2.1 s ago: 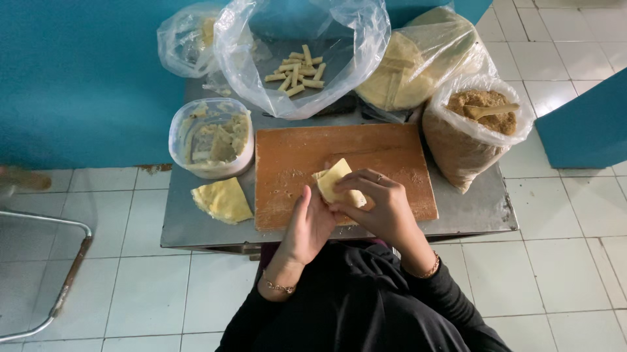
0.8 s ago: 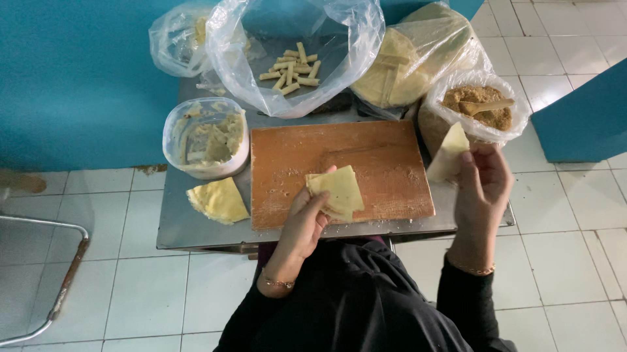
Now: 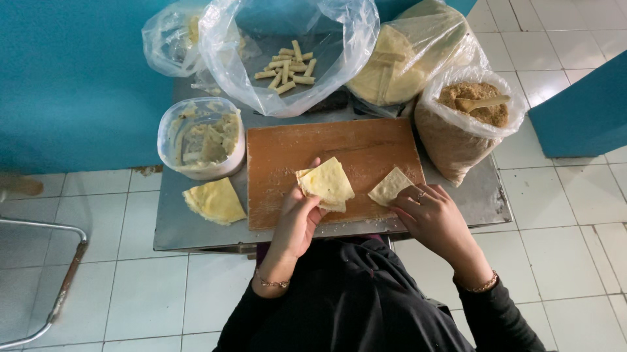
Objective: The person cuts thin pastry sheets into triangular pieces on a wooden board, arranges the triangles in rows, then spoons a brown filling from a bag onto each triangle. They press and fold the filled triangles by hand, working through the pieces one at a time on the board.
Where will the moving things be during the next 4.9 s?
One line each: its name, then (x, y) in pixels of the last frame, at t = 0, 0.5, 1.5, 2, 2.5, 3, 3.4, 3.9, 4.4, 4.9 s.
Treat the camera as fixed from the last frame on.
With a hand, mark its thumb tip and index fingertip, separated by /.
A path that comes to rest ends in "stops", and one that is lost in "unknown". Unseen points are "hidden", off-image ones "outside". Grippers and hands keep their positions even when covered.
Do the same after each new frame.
stack of triangular pastry sheets: (325, 185) (329, 185) (330, 178) (326, 176) (303, 180) (257, 169) (245, 163) (259, 166) (256, 178) (249, 180)
triangular pastry piece: (391, 187) (352, 185) stops
triangular pastry piece: hidden hidden hidden hidden (340, 173) (359, 187) (315, 176) (302, 187) stops
left hand: (318, 196)/(317, 162) (335, 196)/(329, 166) (328, 196)/(325, 161) (329, 202)/(315, 161) (300, 182)/(303, 159) (251, 175)/(251, 150) (243, 172)/(240, 147) (264, 181)/(259, 150) (283, 192)/(276, 159) (261, 177)/(256, 162)
right hand: (394, 210)/(392, 204) (353, 205)/(355, 190) (337, 193)/(338, 189) (334, 194)/(336, 186) (363, 169)/(361, 169) (357, 177)/(359, 174) (301, 194)/(308, 191) (324, 173)/(328, 165) (289, 190)/(291, 176) (336, 163)/(331, 166)

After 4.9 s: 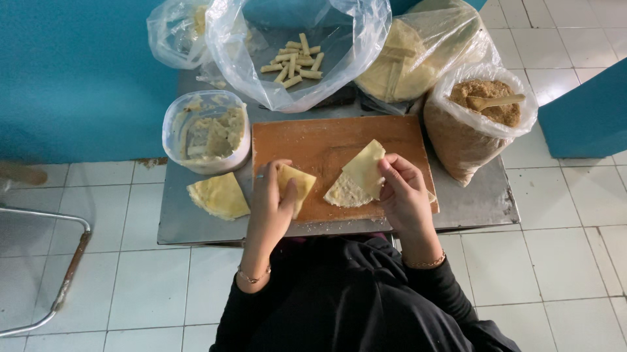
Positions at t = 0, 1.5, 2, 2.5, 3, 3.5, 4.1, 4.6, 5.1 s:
stack of triangular pastry sheets: (293, 187) (284, 195) (284, 195) (284, 195) (284, 195) (284, 195) (294, 209) (281, 206) (294, 213)
torn yellowish pastry triangle: (365, 166) (345, 210) (352, 205) (325, 188) (329, 191) (348, 185) (388, 158) (381, 157) (415, 160)
torn pale pastry triangle: hidden hidden (367, 197) (392, 174) (384, 176) hidden hidden (396, 162) (387, 167)
left hand: (293, 179)/(287, 160) (352, 217)/(346, 217) (348, 208)/(339, 213) (310, 194)/(304, 195) (325, 193)/(305, 173) (351, 183)/(337, 164) (288, 192)/(266, 168) (282, 198)/(260, 185) (284, 194)/(267, 193)
right hand: (386, 162)/(379, 166) (359, 214)/(361, 210) (380, 188)/(375, 189) (411, 170)/(398, 160) (403, 172)/(402, 166) (365, 197)/(368, 192) (402, 163)/(417, 162) (403, 158)/(398, 139) (394, 168)/(394, 113)

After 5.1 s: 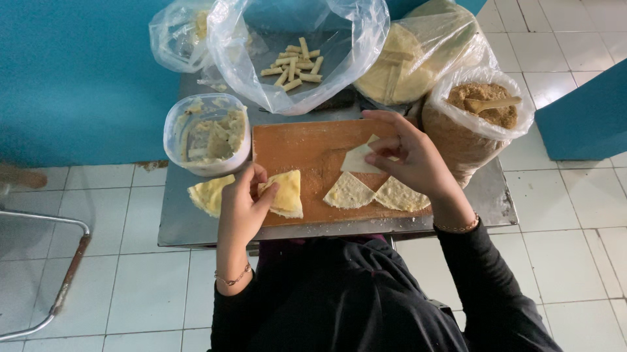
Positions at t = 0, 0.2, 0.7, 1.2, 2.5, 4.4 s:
stack of triangular pastry sheets: (283, 193) (282, 193) (289, 183) (292, 179) outside outside
torn yellowish pastry triangle: (332, 128) (320, 115) (275, 71) stops
torn pale pastry triangle: (362, 158) (339, 128) (338, 151) (211, 97) stops
yellow pastry scrap: hidden hidden hidden hidden (186, 17) outside
left hand: (278, 184)/(264, 183) (272, 184)/(258, 185) (270, 182)/(256, 177) (304, 211)/(286, 172) (31, 146)/outside outside
right hand: (368, 159)/(367, 114) (346, 140)/(337, 103) (345, 164)/(335, 136) (315, 207)/(312, 186) (206, 27)/(206, 28) outside

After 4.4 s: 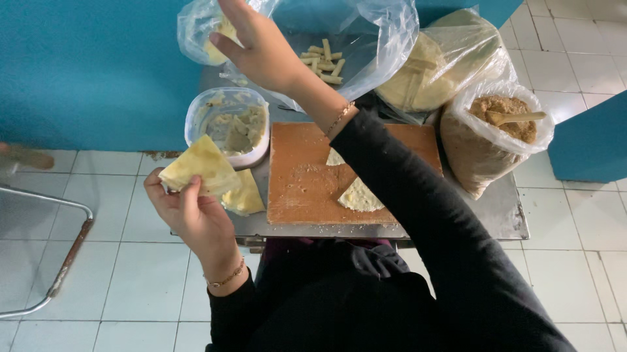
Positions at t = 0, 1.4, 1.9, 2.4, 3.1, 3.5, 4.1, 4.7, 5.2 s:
stack of triangular pastry sheets: (201, 169) (374, 114) (378, 112) (380, 110) (343, 168) (342, 177) (345, 175) stops
yellow pastry scrap: (221, 41) outside hidden hidden hidden hidden hidden hidden hidden
left hand: (191, 181)/(172, 167) outside outside/(244, 6) (247, 0)/outside (330, 187)/(329, 187) (339, 194)/(336, 193) (343, 195)/(336, 196) (346, 198)/(341, 193) (344, 195)/(340, 191)
right hand: (200, 33)/outside (379, 107)/(378, 93) (384, 105)/(380, 90) (398, 113)/(387, 89) (348, 195)/(358, 169) (361, 203)/(358, 179) (359, 197)/(358, 182) (358, 196)/(363, 186) (356, 191)/(362, 184)

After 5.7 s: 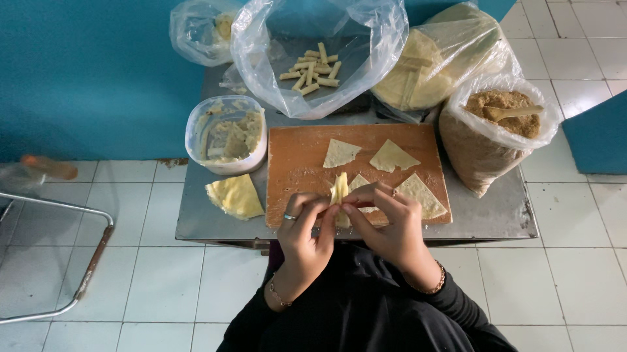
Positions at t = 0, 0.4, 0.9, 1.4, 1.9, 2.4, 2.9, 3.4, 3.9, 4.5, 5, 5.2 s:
stack of triangular pastry sheets: (339, 192) (333, 194) (337, 192) (332, 195) (336, 193) (330, 193) (339, 195) (342, 196) (340, 200) (243, 182) stops
triangular pastry piece: hidden hidden hidden hidden hidden (355, 181) (352, 188) (366, 201) (373, 182) (333, 202) (312, 183) (304, 175)
left hand: (334, 205)/(330, 203) (336, 204)/(329, 202) (337, 206)/(333, 199) (330, 202)/(325, 200) (343, 203)/(329, 204) (323, 202)/(318, 214) (343, 208)/(331, 214) (345, 202)/(341, 200) (328, 204)/(324, 205) (224, 185)/(222, 185) stops
right hand: (347, 207)/(350, 199) (346, 209)/(347, 201) (352, 198)/(353, 198) (350, 197)/(342, 184) (345, 199)/(344, 194) (368, 176)/(366, 173) (347, 192)/(352, 181) (353, 194)/(361, 188) (384, 175)/(388, 174) (326, 204)/(325, 203) (308, 138)/(309, 133) (295, 160)/(290, 150)

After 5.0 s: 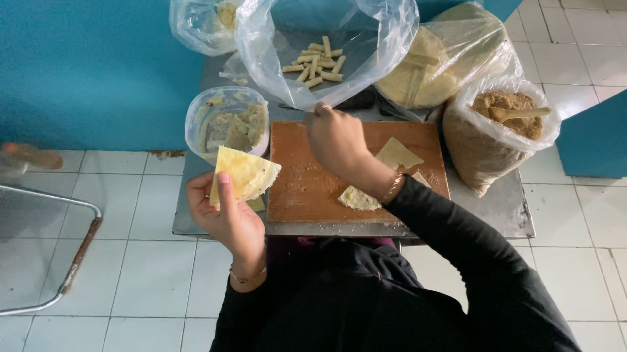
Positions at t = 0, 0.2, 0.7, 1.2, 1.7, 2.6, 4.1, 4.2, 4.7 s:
stack of triangular pastry sheets: (243, 176) (243, 175) (252, 174) (312, 171) (327, 180) (336, 182) (336, 192) (337, 194) (336, 200)
triangular pastry piece: (312, 179) (304, 171) (283, 151) (299, 151) stops
left hand: (220, 176)/(218, 179) (220, 176)/(218, 178) (231, 174)/(230, 179) (316, 187)/(298, 154) (337, 198)/(317, 156) (341, 201)/(329, 166) (342, 208)/(333, 190) (345, 206)/(332, 190) (333, 205)/(319, 199)
right hand: (308, 133)/(310, 128) (295, 155)/(290, 145) (286, 161)/(282, 143) (323, 196)/(324, 180) (343, 192)/(340, 182) (345, 194)/(346, 190) (348, 191)/(376, 166) (347, 191)/(378, 171) (368, 175)/(391, 160)

